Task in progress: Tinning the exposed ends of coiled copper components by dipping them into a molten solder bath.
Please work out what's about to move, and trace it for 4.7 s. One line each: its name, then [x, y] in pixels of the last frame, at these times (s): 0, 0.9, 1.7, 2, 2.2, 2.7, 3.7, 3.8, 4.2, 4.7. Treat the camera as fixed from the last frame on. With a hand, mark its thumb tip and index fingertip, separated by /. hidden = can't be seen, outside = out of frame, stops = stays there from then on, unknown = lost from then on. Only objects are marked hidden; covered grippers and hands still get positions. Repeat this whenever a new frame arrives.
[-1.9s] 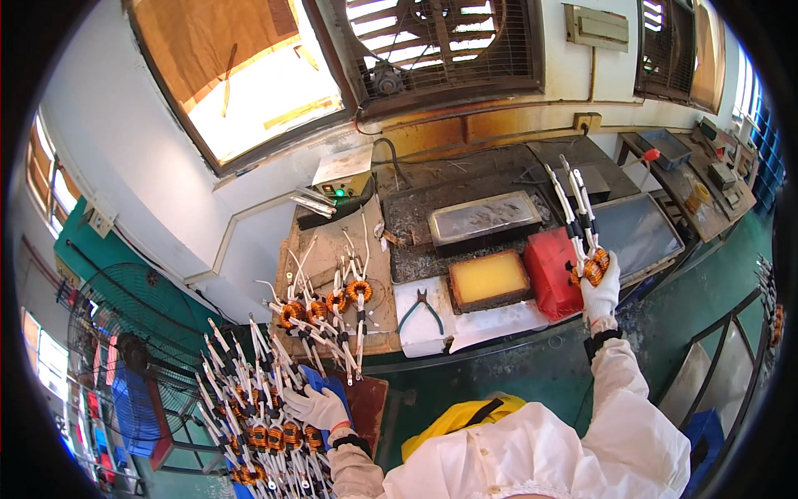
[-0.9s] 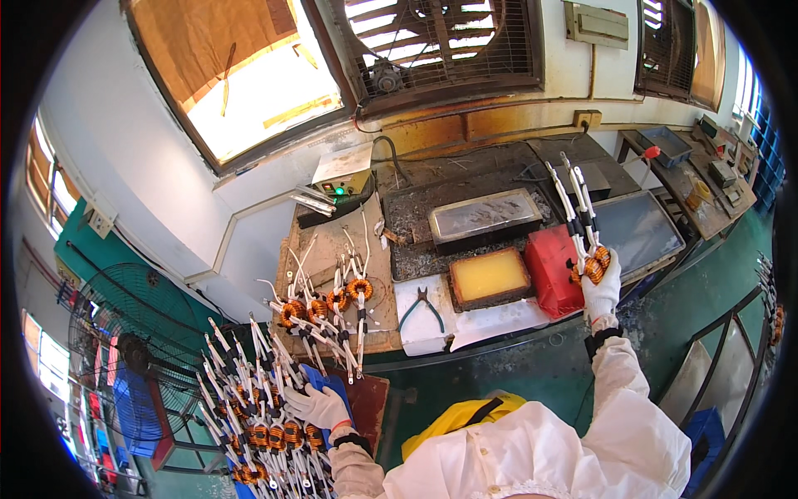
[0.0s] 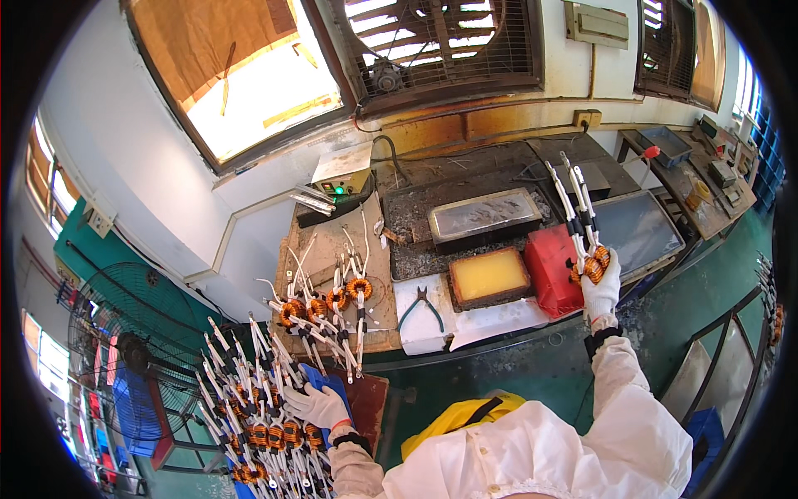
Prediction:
pair of copper coils with white leads: [596, 263] [596, 263] [595, 264] [595, 262] [595, 263] [594, 267] [574, 272] [573, 272] [586, 269] [642, 292]
right hand: [589, 275]/[611, 249] [588, 275]/[611, 250] [589, 275]/[611, 250] [588, 274]/[610, 250] [588, 275]/[611, 251] [583, 277]/[610, 252] [565, 281]/[594, 257] [564, 280]/[594, 257] [575, 279]/[604, 255] [632, 299]/[656, 278]

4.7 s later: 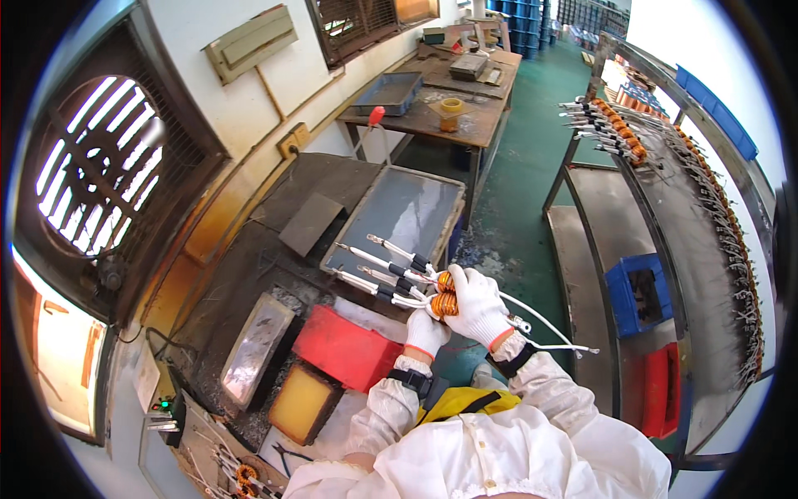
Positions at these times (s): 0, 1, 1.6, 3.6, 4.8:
pair of copper coils with white leads: [445, 294] [474, 231] [618, 182] [652, 166] [652, 166]
left hand: [427, 298]/[437, 288] [457, 244]/[468, 237] [580, 218]/[589, 218] [619, 236]/[612, 216] [683, 297]/[678, 288]
right hand: [439, 311]/[448, 270] [479, 238]/[477, 215] [612, 206]/[614, 182] [601, 193]/[595, 192] [554, 217]/[545, 223]

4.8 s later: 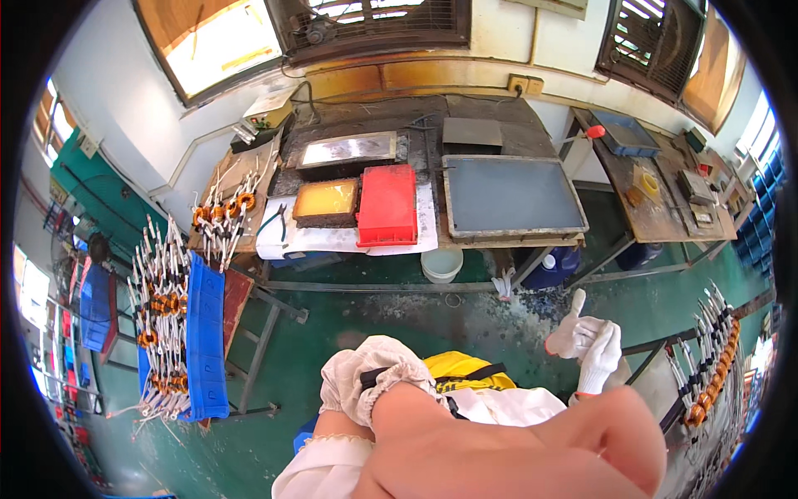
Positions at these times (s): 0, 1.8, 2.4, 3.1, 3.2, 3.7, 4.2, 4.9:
left hand: [566, 428]/[578, 422] [447, 324]/[470, 316] [427, 324]/[452, 313] [464, 304]/[481, 311] [462, 304]/[475, 313] [396, 304]/[409, 300] [355, 336]/[352, 319] [271, 290]/[267, 271]
right hand: [608, 325]/[599, 322] [594, 339]/[583, 337] [589, 330]/[579, 330] [558, 302]/[541, 302] [546, 301]/[531, 301] [468, 300]/[472, 287] [356, 336]/[365, 331] [283, 319]/[294, 312]

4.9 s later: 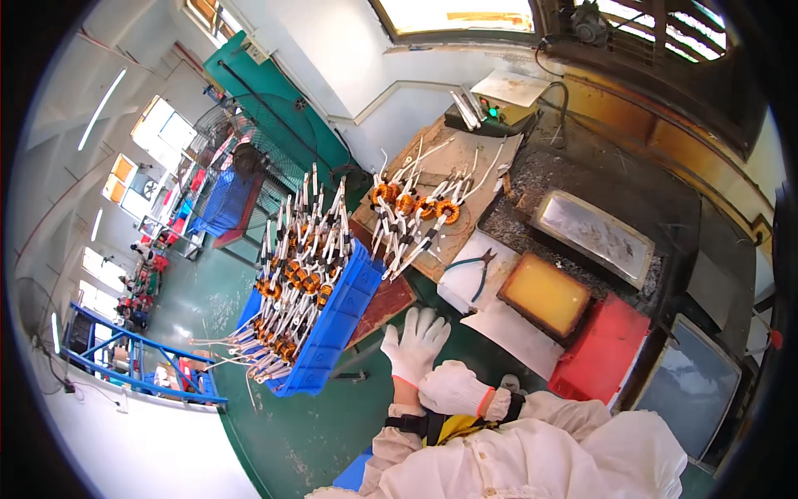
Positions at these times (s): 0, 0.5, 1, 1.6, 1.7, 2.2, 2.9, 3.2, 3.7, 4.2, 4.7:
copper ring coil with white leads: [380, 196] [380, 196] [380, 196] [380, 196] [381, 195] [378, 185] [387, 229] [417, 260] [439, 288] [450, 280] [488, 320]
copper ring coil with white leads: [405, 205] [405, 205] [405, 205] [405, 205] [405, 205] [405, 205] [405, 205] [405, 205] [415, 212] [405, 204] [533, 252]
left hand: [427, 338]/[433, 317] [413, 294]/[424, 287] [394, 240]/[399, 241] [399, 211]/[399, 217] [401, 209]/[404, 216] [394, 208]/[391, 208] [421, 273]/[434, 274] [431, 225]/[435, 217] [423, 225]/[413, 215] [418, 225]/[420, 210] [528, 278]/[545, 247]
right hand: [424, 395]/[438, 392] [429, 380]/[444, 376] [460, 311]/[468, 313] [465, 315]/[470, 317] [467, 317]/[472, 320] [464, 315]/[471, 319] [437, 267]/[421, 247] [473, 300]/[462, 273] [488, 328]/[480, 296] [497, 318]/[491, 291] [514, 349]/[521, 332]

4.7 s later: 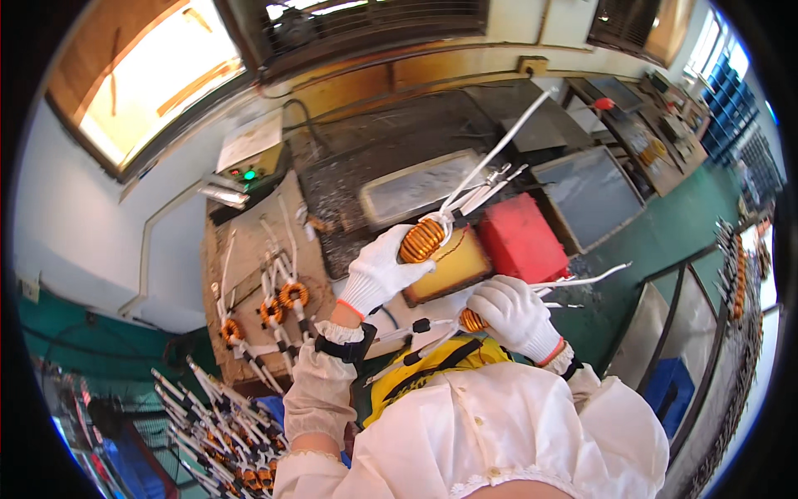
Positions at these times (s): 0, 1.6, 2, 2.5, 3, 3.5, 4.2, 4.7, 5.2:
copper ring coil with white leads: [475, 318] [557, 239] [555, 237] [551, 234] [563, 228] [559, 229] [557, 232] stops
copper ring coil with white leads: [421, 241] [535, 218] [532, 219] stops
left hand: [432, 263]/[413, 230] [513, 263]/[506, 211] [509, 236]/[506, 204] [513, 237]/[511, 211] [461, 265]/[458, 246] [453, 255]/[453, 244] [446, 232]/[446, 230] [517, 284]/[505, 280] [503, 237]/[492, 225]
right hand: [485, 315]/[478, 300] [535, 246]/[531, 214] [532, 246]/[524, 202] stops

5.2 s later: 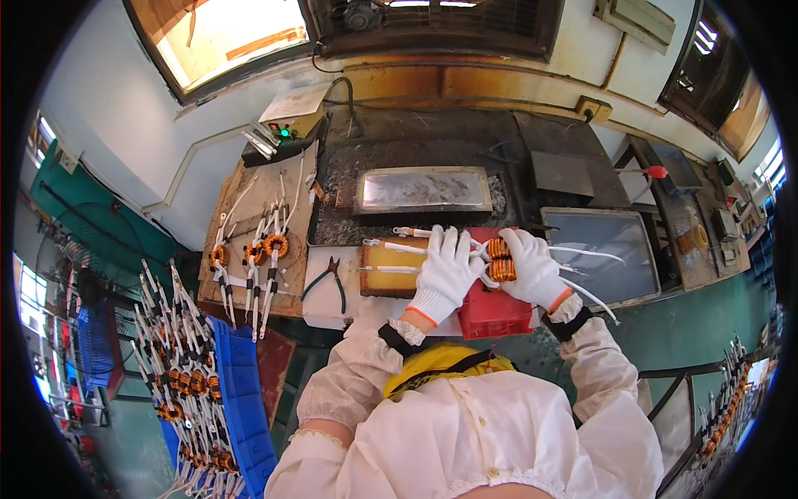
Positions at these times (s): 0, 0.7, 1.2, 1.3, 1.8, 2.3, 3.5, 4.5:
copper ring coil with white leads: [501, 269] [495, 268] [487, 269] [486, 268] [487, 268] [487, 269] [497, 256] [494, 240]
copper ring coil with white leads: [499, 248] [492, 247] [485, 248] [483, 248] [484, 248] [484, 248] [502, 236] [502, 225]
left hand: [474, 263]/[468, 248] [471, 265]/[470, 254] [467, 268]/[466, 257] [467, 269]/[466, 257] [468, 270]/[467, 256] [467, 269]/[467, 255] [466, 245]/[472, 223] [472, 232]/[484, 209]
right hand: [500, 280]/[504, 233] [497, 277]/[499, 232] [487, 277]/[490, 235] [488, 278]/[490, 235] [486, 278]/[489, 235] [486, 279]/[491, 234] [495, 266]/[512, 227] [486, 241]/[512, 223]

